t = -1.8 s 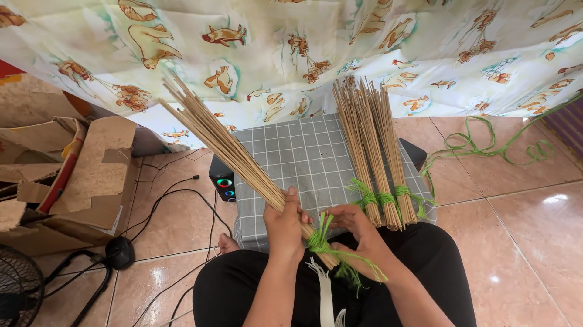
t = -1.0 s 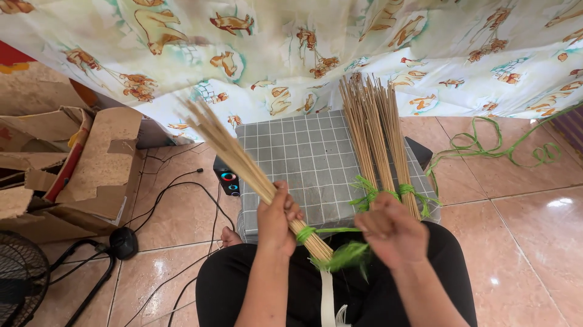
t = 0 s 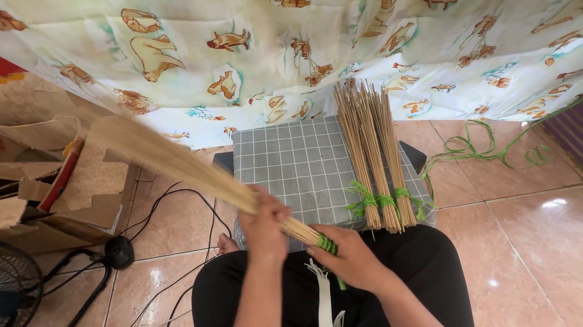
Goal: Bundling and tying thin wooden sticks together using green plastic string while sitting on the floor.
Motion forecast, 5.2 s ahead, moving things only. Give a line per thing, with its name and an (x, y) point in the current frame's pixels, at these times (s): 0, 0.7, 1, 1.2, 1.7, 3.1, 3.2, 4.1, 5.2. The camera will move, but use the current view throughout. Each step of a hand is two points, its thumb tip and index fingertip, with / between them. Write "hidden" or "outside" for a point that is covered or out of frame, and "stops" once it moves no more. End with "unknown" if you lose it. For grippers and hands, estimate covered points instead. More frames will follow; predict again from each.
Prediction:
bundle of wooden sticks: (219, 183) (285, 188) (291, 183) (288, 178) (299, 179) (295, 174) (295, 174) (289, 176) (289, 176)
bundle of wooden sticks: (393, 159) (393, 159) (393, 159) (393, 159) (393, 159) (394, 160) (392, 161) (410, 184) (249, 171)
green plastic string: (328, 245) (332, 177) stops
green plastic string: (404, 195) (404, 195) (404, 195) (404, 195) (404, 195) (402, 194) (399, 195) (466, 251) (301, 261)
left hand: (272, 200)/(257, 187) (310, 203)/(313, 208) (304, 202)/(303, 192) (300, 201)/(285, 183) (302, 200)/(289, 190) (324, 213)/(313, 191) (318, 214)/(311, 192) (334, 210)/(333, 196) (299, 196)/(305, 187)
right hand: (313, 254)/(306, 231) (316, 263)/(323, 221) (305, 246)/(301, 245) (295, 235)/(294, 236) (303, 236)/(299, 230) (396, 203)/(420, 187) (394, 207)/(418, 187) (472, 280)/(479, 238) (324, 256)/(320, 254)

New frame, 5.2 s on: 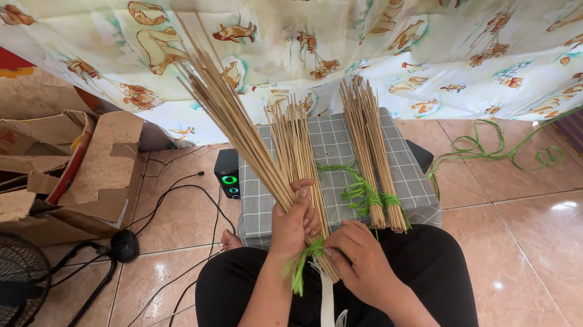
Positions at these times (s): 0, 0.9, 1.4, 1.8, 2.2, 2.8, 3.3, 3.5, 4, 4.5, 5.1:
bundle of wooden sticks: (260, 163) (275, 181) (242, 174) (247, 172) (249, 174) (236, 176) (165, 191) (242, 193) (269, 181) (264, 174) (273, 174)
green plastic string: (310, 254) (309, 245) (325, 238) (323, 242) (327, 240) (326, 233) (371, 200) (358, 186) stops
left hand: (308, 191)/(313, 183) (297, 183)/(306, 188) (288, 189)/(298, 188) (289, 187)/(301, 197) (288, 189)/(304, 200) (282, 187)/(302, 196) (202, 187)/(225, 203) (258, 188)/(271, 204) (293, 193)/(302, 203) (274, 186)/(268, 190) (279, 184)/(271, 187)
right hand: (331, 252)/(327, 249) (336, 246)/(331, 242) (370, 212)/(363, 197) (321, 242)/(314, 232) (335, 226)/(324, 209) (311, 244)/(310, 221) (358, 191)/(363, 190) (345, 157)/(364, 142) (305, 249)/(304, 209) (328, 229)/(337, 197) (332, 227)/(336, 198)

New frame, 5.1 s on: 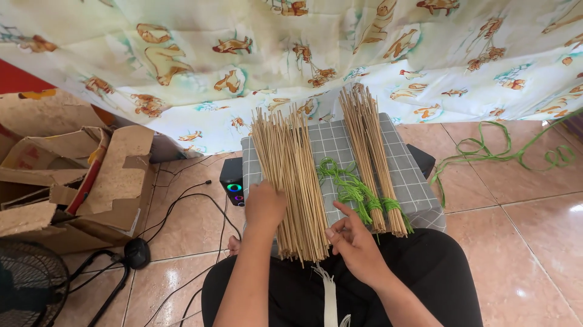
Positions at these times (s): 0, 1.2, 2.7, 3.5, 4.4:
bundle of wooden sticks: (299, 184) (294, 179) (273, 168) stops
bundle of wooden sticks: (380, 164) (380, 164) (260, 165) (250, 172) (239, 177)
green plastic string: (391, 205) (391, 205) (315, 248) (315, 245) (323, 238)
left hand: (279, 192)/(272, 194) (291, 203)/(285, 199) (301, 188)/(304, 176) (302, 193)/(300, 186) (285, 196)/(286, 183)
right hand: (329, 233)/(334, 204) (419, 197)/(423, 191) (337, 250)/(328, 232) (337, 241)/(328, 234) (369, 218)/(370, 213)

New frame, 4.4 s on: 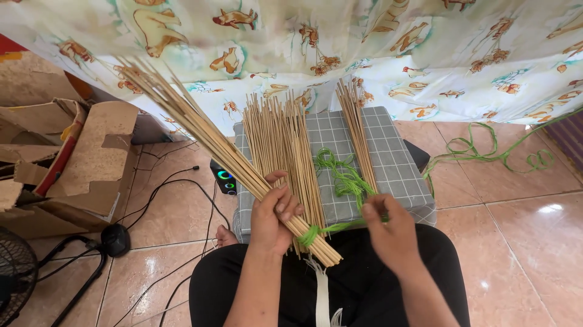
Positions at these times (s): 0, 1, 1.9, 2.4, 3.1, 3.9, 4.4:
bundle of wooden sticks: (237, 165) (171, 179) (301, 168) (292, 163) hidden hidden hidden
bundle of wooden sticks: (362, 154) (362, 154) (362, 154) (362, 154) (362, 154) (361, 153) (381, 153)
green plastic string: (323, 232) (372, 235) (380, 163) stops
green plastic string: (372, 193) (372, 193) (372, 193) (372, 193) (372, 193) (371, 197) (395, 186)
left hand: (283, 187)/(284, 173) (224, 181)/(242, 192) (315, 202)/(305, 183) (288, 182)/(273, 172) (292, 179)/(279, 170) (327, 221)/(316, 204) (326, 219)/(313, 195)
right hand: (368, 211)/(368, 206) (356, 233)/(349, 227) (313, 242)/(311, 199) (300, 211)/(300, 188) (328, 205)/(328, 191) (370, 213)/(395, 177) (393, 192)/(409, 168)

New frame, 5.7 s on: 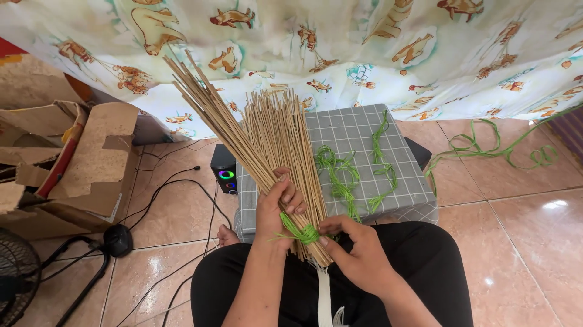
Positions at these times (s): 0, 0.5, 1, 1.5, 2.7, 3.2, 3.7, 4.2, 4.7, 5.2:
bundle of wooden sticks: (253, 163) (251, 160) (257, 171) (241, 152) (218, 168) (260, 180) (303, 176) (297, 167) hidden hidden
green plastic string: (303, 233) (304, 233) (317, 245) (321, 251) (333, 240) (358, 219) (382, 200) stops
left hand: (285, 179)/(285, 169) (285, 177)/(287, 179) (275, 176)/(278, 176) (295, 183)/(300, 175) (262, 172)/(264, 168) (297, 191)/(300, 188) (308, 195)/(271, 177) (298, 197)/(287, 182) (304, 193)/(291, 175) (300, 189)/(288, 172)
right hand: (325, 244)/(320, 228) (318, 243)/(318, 237) (354, 238)/(361, 251) (318, 240)/(306, 242) (316, 248)/(327, 248) (365, 187)/(385, 158) (322, 244)/(319, 209) (307, 219)/(313, 195) (318, 198)/(319, 181) (312, 210)/(311, 189)

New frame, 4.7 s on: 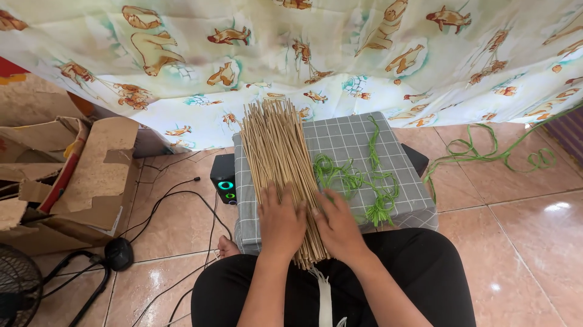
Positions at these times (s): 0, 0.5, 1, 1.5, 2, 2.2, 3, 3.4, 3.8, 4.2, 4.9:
left hand: (302, 202)/(288, 185) (298, 199)/(286, 182) (299, 198)/(282, 182) (274, 198)/(261, 205) (284, 192)/(260, 186) (281, 196)/(267, 191) (277, 195)/(263, 185) (282, 194)/(269, 190) (276, 192)/(271, 187) (277, 191)/(270, 185) (270, 191)/(267, 183)
right hand: (316, 206)/(316, 190) (310, 218)/(309, 198) (312, 226)/(309, 202) (299, 230)/(301, 209) (302, 227)/(302, 202) (305, 231)/(313, 211) (307, 231)/(312, 212) (308, 231)/(312, 213) (295, 242)/(294, 214) stops

